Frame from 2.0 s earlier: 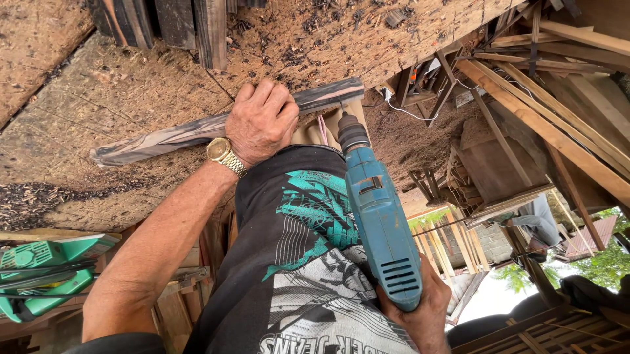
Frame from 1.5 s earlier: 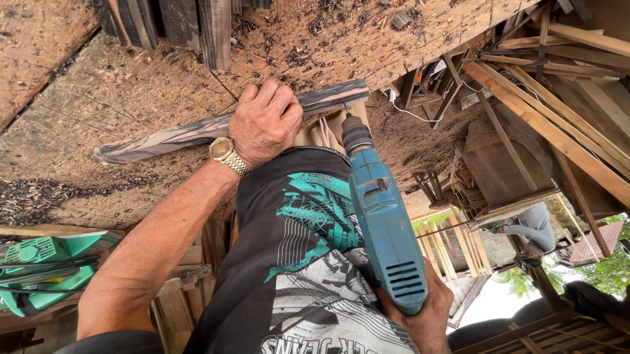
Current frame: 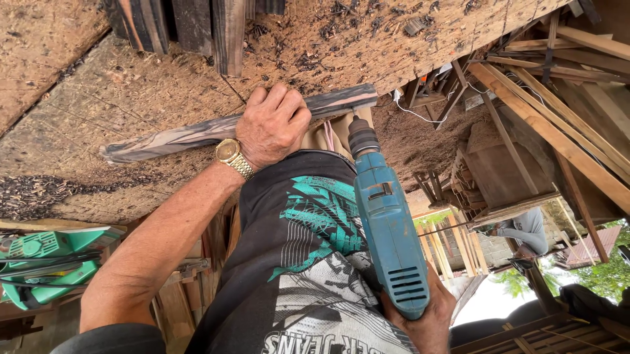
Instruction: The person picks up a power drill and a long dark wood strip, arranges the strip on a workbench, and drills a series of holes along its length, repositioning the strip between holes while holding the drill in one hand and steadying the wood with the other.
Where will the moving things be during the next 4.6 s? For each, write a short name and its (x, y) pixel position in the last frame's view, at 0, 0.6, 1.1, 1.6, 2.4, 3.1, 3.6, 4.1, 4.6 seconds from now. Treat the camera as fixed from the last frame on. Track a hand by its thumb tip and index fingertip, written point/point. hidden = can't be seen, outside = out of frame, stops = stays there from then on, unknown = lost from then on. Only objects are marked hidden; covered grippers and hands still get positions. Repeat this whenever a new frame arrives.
blue power drill: (387, 221) (387, 220) (388, 220) (389, 220) (385, 219) (381, 206) (395, 229) (397, 245) (352, 245)
long dark wood strip: (239, 126) (239, 126) (239, 125) (238, 125) (239, 125) (238, 124) (217, 114) (234, 118) (306, 92)
left hand: (303, 121)/(300, 114) (302, 120)/(298, 115) (303, 118)/(299, 115) (304, 120)/(300, 114) (303, 121)/(298, 117) (306, 121)/(297, 116) (304, 116)/(296, 101) (210, 134)/(167, 119) (225, 126)/(202, 118)
right hand: (385, 288)/(404, 263) (386, 287)/(408, 259) (389, 287)/(408, 258) (390, 287)/(407, 261) (386, 289)/(409, 259) (386, 271)/(408, 258) (394, 290)/(413, 287) (383, 289)/(394, 280) (350, 288)/(365, 278)

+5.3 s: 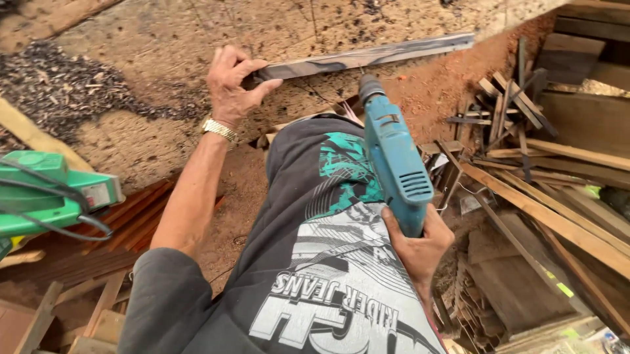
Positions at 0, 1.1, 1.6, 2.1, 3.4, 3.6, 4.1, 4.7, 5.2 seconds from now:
blue power drill: (396, 157) (397, 152) (405, 147) (398, 146) (399, 162) (398, 161) (402, 170) (403, 172) (402, 167)
long dark wood strip: (358, 58) (359, 57) (359, 54) (361, 57) (355, 50) (355, 50) (356, 46) stops
left hand: (278, 84)/(263, 67) (280, 81)/(260, 65) (336, 85)/(318, 54) (336, 76)/(330, 52) (324, 66)/(321, 60) stops
right hand: (387, 209)/(402, 203) (382, 205)/(399, 194) (394, 201)/(414, 191) (391, 196)/(413, 187) (412, 222)/(427, 183) (411, 221)/(428, 182) (412, 229)/(438, 193) (420, 219)/(440, 199) (417, 216)/(439, 189)

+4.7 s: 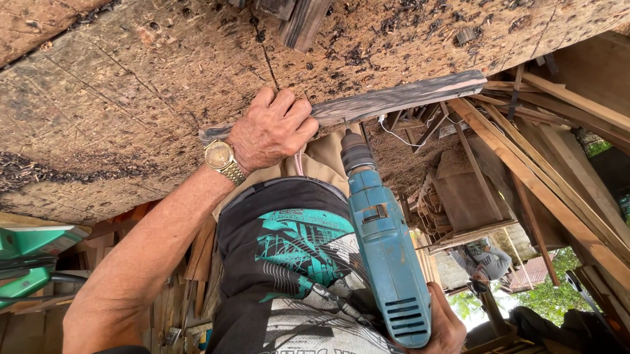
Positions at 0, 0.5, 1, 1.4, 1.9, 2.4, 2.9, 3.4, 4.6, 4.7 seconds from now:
blue power drill: (385, 241) (384, 239) (384, 239) (384, 236) (383, 237) (381, 223) (378, 243) (436, 283) (380, 239) (378, 239)
long dark wood strip: (343, 110) (341, 109) (340, 109) (340, 108) (339, 109) (341, 111) (328, 110) (322, 99) (221, 99) (219, 82)
left hand: (302, 133)/(297, 127) (301, 133)/(296, 128) (302, 133)/(297, 127) (302, 133)/(296, 128) (302, 134)/(295, 127) (303, 131)/(296, 128) (301, 124)/(293, 112) (320, 119)/(309, 86) (290, 105)/(265, 87) (297, 93)/(283, 74)
right hand: (396, 310)/(417, 280) (394, 312)/(418, 276) (417, 298)/(419, 274) (414, 297)/(419, 273) (415, 294)/(415, 273) (390, 301)/(411, 267) (379, 295)/(400, 292) (406, 325)/(418, 316) (363, 280)/(378, 275) (360, 281)/(375, 280)

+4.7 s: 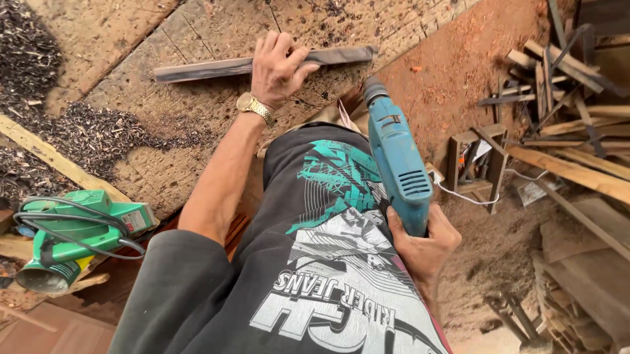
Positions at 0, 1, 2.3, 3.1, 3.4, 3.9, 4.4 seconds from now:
blue power drill: (397, 157) (386, 138) (377, 137) (382, 127) (379, 125) (382, 124) (378, 131)
long dark wood strip: (265, 65) (275, 76) (271, 77) (264, 75) stops
left hand: (315, 69)/(302, 52) (313, 73)/(302, 61) (310, 78)/(301, 59) (302, 78)/(288, 58) (297, 76)/(287, 59) (288, 67)/(287, 57) (286, 66)/(288, 58)
right hand: (392, 209)/(409, 208) (382, 192)/(397, 190) (373, 192)/(389, 189) (373, 184)/(394, 176) (369, 177)/(390, 172) (377, 174)/(389, 172) (381, 178)/(396, 160)

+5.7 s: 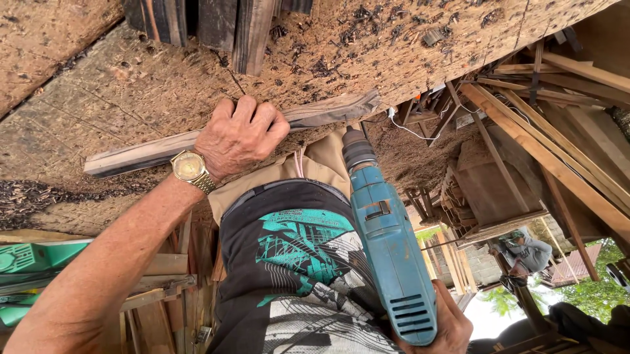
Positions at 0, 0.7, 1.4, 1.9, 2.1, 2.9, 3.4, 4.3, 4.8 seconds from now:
blue power drill: (388, 238) (389, 236) (387, 234) (388, 234) (384, 223) (400, 245) (459, 233) (383, 173) (460, 221)
long dark wood strip: (232, 136) (232, 133) (232, 131) (231, 132) (231, 130) (213, 118) (217, 108) hidden outside
long dark wood strip with pale streaks: (254, 34) (254, 34) (254, 34) (254, 34) (254, 34) (254, 34) (254, 34) (254, 34) outside
left hand: (269, 128)/(271, 119) (270, 129)/(271, 119) (270, 129)/(271, 118) (269, 131)/(270, 121) (270, 130)/(272, 123) (272, 114)/(267, 93) (206, 123)/(195, 99) outside (262, 125)/(244, 121)
right hand: (399, 312)/(418, 275) (397, 310)/(419, 272) (396, 302)/(416, 268) (396, 303)/(418, 265) (397, 306)/(422, 261) (410, 306)/(430, 301) (435, 252)/(433, 254) (371, 186)/(372, 186) (433, 245)/(434, 243)

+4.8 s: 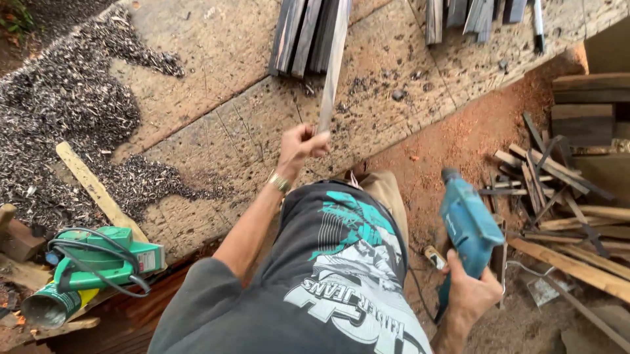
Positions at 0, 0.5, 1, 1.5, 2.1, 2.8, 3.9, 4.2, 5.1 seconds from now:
blue power drill: (468, 224) (425, 215) (416, 213) (392, 207) (387, 193) (382, 189) (385, 181) (379, 185) (379, 186)
long dark wood strip with pale streaks: (338, 44) (328, 105) (330, 128) (304, 131) (295, 136) (292, 137) (285, 137) (285, 141) (282, 142)
left hand: (322, 135)/(313, 139) (302, 150)/(297, 161) (289, 172)/(281, 170) (272, 145)/(266, 123) (332, 139)/(327, 125) (330, 140)/(326, 126) (328, 141)/(321, 128) (325, 143)/(321, 131) (320, 139)/(319, 134)
right hand: (453, 252)/(456, 256) (414, 255)/(423, 254) (402, 251)/(414, 251) (385, 248)/(400, 244) (381, 237)/(397, 236) (377, 233)/(392, 230) (375, 227)/(390, 227) (369, 222)/(385, 223) (380, 221)/(394, 209)

